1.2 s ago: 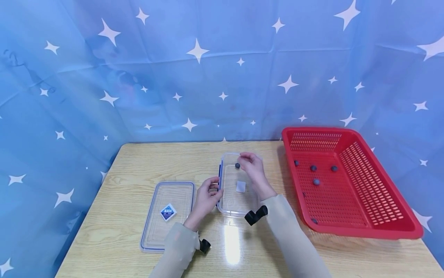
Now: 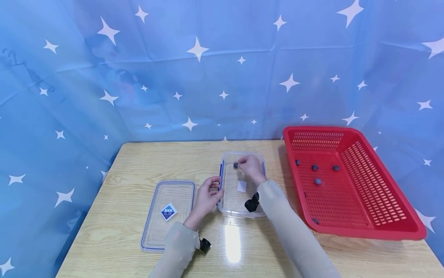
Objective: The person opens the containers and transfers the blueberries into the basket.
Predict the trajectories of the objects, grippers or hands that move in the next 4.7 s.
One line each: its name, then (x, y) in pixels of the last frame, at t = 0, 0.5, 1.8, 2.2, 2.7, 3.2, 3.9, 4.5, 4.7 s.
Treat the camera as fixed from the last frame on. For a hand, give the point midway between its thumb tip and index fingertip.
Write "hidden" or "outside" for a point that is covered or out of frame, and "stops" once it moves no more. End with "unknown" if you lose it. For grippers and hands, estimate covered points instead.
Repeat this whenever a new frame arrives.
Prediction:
dark round blueberry: (236, 165) (229, 165) (236, 153) (254, 153) (276, 156) (305, 161) (346, 162) (357, 162) (318, 221)
right hand: (244, 163) (236, 165) (243, 152) (262, 153) (284, 154) (312, 159) (354, 162) (367, 161) (367, 161)

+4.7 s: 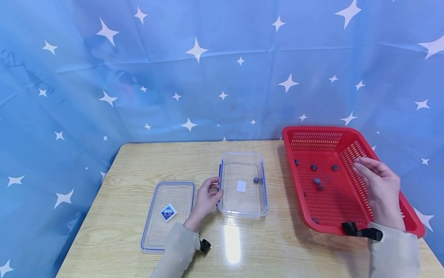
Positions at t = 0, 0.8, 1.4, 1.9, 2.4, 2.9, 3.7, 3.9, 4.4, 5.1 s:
dark round blueberry: (256, 180) (256, 180) (256, 180) (256, 180) (256, 180) (250, 176) (240, 169) (231, 168) stops
right hand: (366, 161) (314, 163) (274, 176) (260, 182) (256, 180) (255, 177) (254, 166) (250, 163) (239, 165) (232, 170)

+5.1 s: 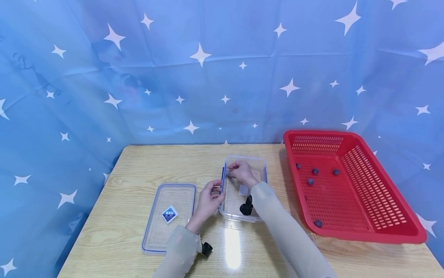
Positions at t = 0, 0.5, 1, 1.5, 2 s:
dark round blueberry: (230, 172) (232, 167) (246, 154) (275, 150) (319, 151)
right hand: (234, 172) (237, 165) (253, 151) (282, 146) (324, 148)

